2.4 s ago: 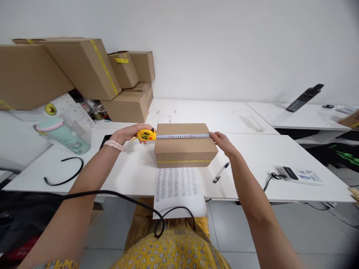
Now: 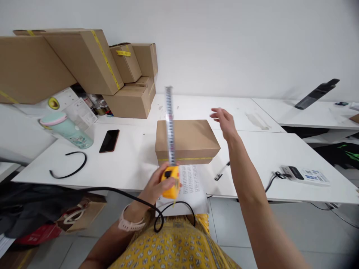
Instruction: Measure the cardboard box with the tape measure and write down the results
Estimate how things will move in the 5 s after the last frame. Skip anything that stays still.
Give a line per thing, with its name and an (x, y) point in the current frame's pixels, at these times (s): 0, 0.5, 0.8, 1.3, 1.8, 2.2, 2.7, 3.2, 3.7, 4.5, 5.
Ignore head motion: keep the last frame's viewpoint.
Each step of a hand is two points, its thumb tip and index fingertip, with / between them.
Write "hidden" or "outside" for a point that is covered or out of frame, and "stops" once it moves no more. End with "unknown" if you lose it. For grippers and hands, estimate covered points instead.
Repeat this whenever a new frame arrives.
yellow tape measure: (171, 183) (150, 154) (161, 154) (183, 183) (186, 185) (182, 186) (161, 189) (169, 195) (169, 185) (144, 164) (144, 164)
cardboard box with yellow tape stripe: (187, 141) (189, 140) (191, 132) (189, 129) (189, 127) (188, 128) (184, 137) (183, 131) stops
black and clear pen: (222, 171) (222, 171) (222, 171) (222, 171) (222, 171) (222, 171) (222, 171) (222, 171) (222, 171) (230, 166) (222, 155)
printed paper sheet: (185, 188) (185, 188) (185, 188) (185, 188) (185, 188) (185, 188) (185, 188) (185, 188) (185, 188) (183, 176) (196, 166)
left hand: (176, 176)/(176, 166) (153, 145)/(153, 144) (167, 148)/(166, 143) (190, 176)/(190, 172) (193, 182)/(189, 179) (188, 184)/(186, 178) (165, 189)/(165, 179) (174, 208)/(174, 191) (173, 195)/(165, 165) (175, 188)/(173, 168) (188, 163)/(187, 148)
right hand: (217, 109)/(210, 113) (213, 125)/(215, 125) (210, 113)/(205, 116) (203, 113)/(197, 105) (203, 114)/(194, 109) (196, 116)/(198, 109) (186, 146)/(190, 136) (215, 142)/(207, 144) (192, 177)/(193, 187) (230, 172)/(231, 166) (217, 156)/(216, 152)

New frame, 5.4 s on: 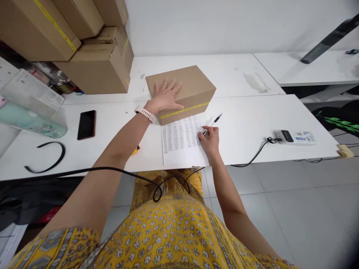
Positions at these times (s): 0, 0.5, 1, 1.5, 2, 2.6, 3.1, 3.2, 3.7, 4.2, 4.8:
cardboard box with yellow tape stripe: (182, 93) (178, 109) stops
black and clear pen: (212, 124) (214, 125) (221, 159) (162, 153) (167, 158) stops
printed paper sheet: (184, 142) (185, 149) stops
left hand: (184, 107)/(183, 82) (173, 126)/(177, 104) (175, 173)/(177, 166) (173, 171)/(177, 165) stops
right hand: (201, 133)/(202, 127) (204, 134)/(204, 131) (227, 164)/(224, 154) (178, 150)/(175, 149) (173, 152)/(176, 156) (173, 154)/(179, 159) stops

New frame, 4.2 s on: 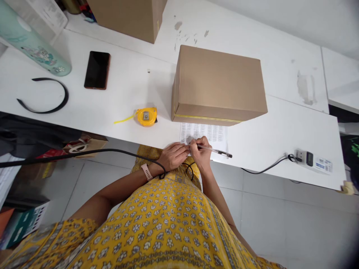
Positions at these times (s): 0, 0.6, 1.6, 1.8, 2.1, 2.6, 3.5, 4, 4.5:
black and clear pen: (210, 149) (211, 150) (212, 149) (212, 149) (212, 149) (212, 150) (213, 150) (214, 149) (245, 148)
left hand: (188, 155)/(191, 151) (188, 155)/(191, 152) (187, 156)/(191, 152) (187, 156)/(191, 152) (187, 155)/(191, 152) (187, 156)/(191, 152) (188, 155)/(190, 152) (188, 155)/(191, 153) (157, 128)/(152, 116)
right hand: (193, 140)/(197, 146) (193, 140)/(197, 146) (194, 139)/(198, 146) (194, 139)/(198, 146) (194, 139)/(198, 146) (194, 139)/(199, 146) (195, 139)/(199, 145) (197, 139)/(201, 145) (250, 141)/(244, 136)

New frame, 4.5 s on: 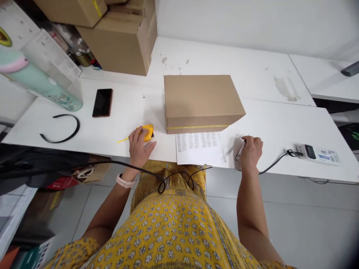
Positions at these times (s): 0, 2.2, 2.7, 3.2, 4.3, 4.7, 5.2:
yellow tape measure: (146, 133) (148, 90) (158, 107) (216, 141) (157, 124) (179, 116) (191, 142)
cardboard box with yellow tape stripe: (202, 103) (202, 103) (202, 103) (202, 103) (199, 103) (203, 86) (202, 84)
left hand: (155, 142)/(149, 132) (156, 81)/(155, 88) (171, 111)/(171, 112) (242, 133)/(225, 137) (163, 117)/(159, 112) (193, 109)/(182, 104) (204, 138)/(195, 132)
right hand: (244, 143)/(238, 139) (233, 90)/(233, 96) (245, 81)/(244, 87) (205, 68)/(208, 72) (239, 97)/(238, 89) (240, 57)/(232, 62) (226, 69)/(221, 51)

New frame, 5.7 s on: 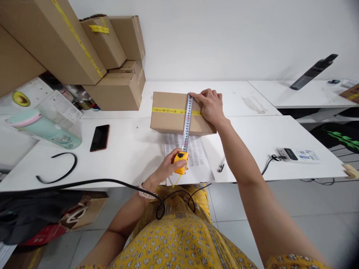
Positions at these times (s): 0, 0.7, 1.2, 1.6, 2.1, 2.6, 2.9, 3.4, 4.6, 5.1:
yellow tape measure: (181, 163) (163, 177) (166, 178) (175, 197) (158, 170) (145, 160) stops
cardboard box with yellow tape stripe: (183, 114) (180, 129) (184, 127) stops
black and clear pen: (222, 164) (222, 164) (222, 164) (222, 164) (226, 159) (232, 159) (207, 168) (199, 166) stops
left hand: (187, 161)/(185, 157) (169, 182)/(167, 166) (172, 188)/(171, 170) (179, 210)/(182, 182) (164, 177)/(156, 155) (163, 170)/(163, 165) (182, 186)/(184, 179) (182, 185)/(185, 176) stops
right hand: (199, 102)/(191, 94) (187, 128)/(191, 115) (202, 141)/(200, 130) (230, 156)/(225, 160) (220, 158)/(223, 161) (230, 156)/(225, 151) (206, 161)/(199, 169) (184, 160)/(186, 161) (182, 164)/(187, 168) (183, 164)/(188, 168)

